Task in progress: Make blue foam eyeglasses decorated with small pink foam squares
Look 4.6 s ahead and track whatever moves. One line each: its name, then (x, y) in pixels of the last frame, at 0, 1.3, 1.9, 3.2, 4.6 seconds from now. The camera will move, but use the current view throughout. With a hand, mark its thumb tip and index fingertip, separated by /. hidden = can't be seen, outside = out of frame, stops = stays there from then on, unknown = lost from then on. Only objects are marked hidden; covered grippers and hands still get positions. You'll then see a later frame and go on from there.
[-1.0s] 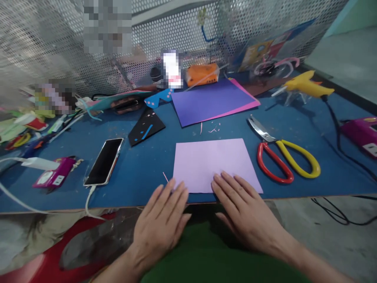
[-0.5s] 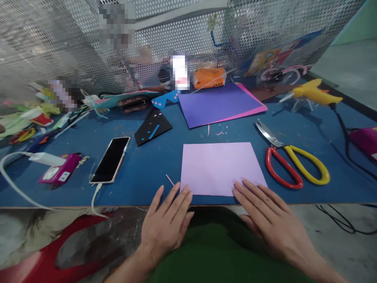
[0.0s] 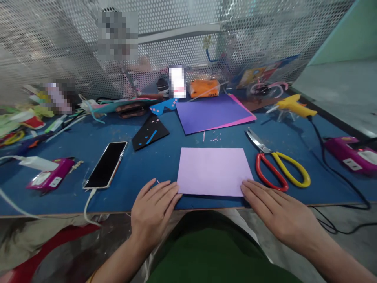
light purple foam sheet: (214, 170) (207, 148) (210, 162) (220, 196) (228, 157)
left hand: (177, 197)/(182, 188) (191, 137)/(190, 138) (186, 139)/(185, 141) (157, 172)/(155, 172) (187, 148)/(186, 146)
right hand: (260, 199)/(244, 189) (234, 160)/(230, 163) (257, 183)/(243, 157) (251, 195)/(232, 183) (261, 167)/(254, 157)

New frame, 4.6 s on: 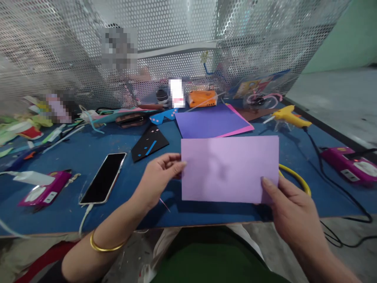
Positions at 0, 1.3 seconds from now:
light purple foam sheet: (229, 169) (209, 182)
left hand: (188, 162)/(186, 158) (180, 171)/(179, 168)
right hand: (263, 180)/(255, 169) (253, 186)/(261, 163)

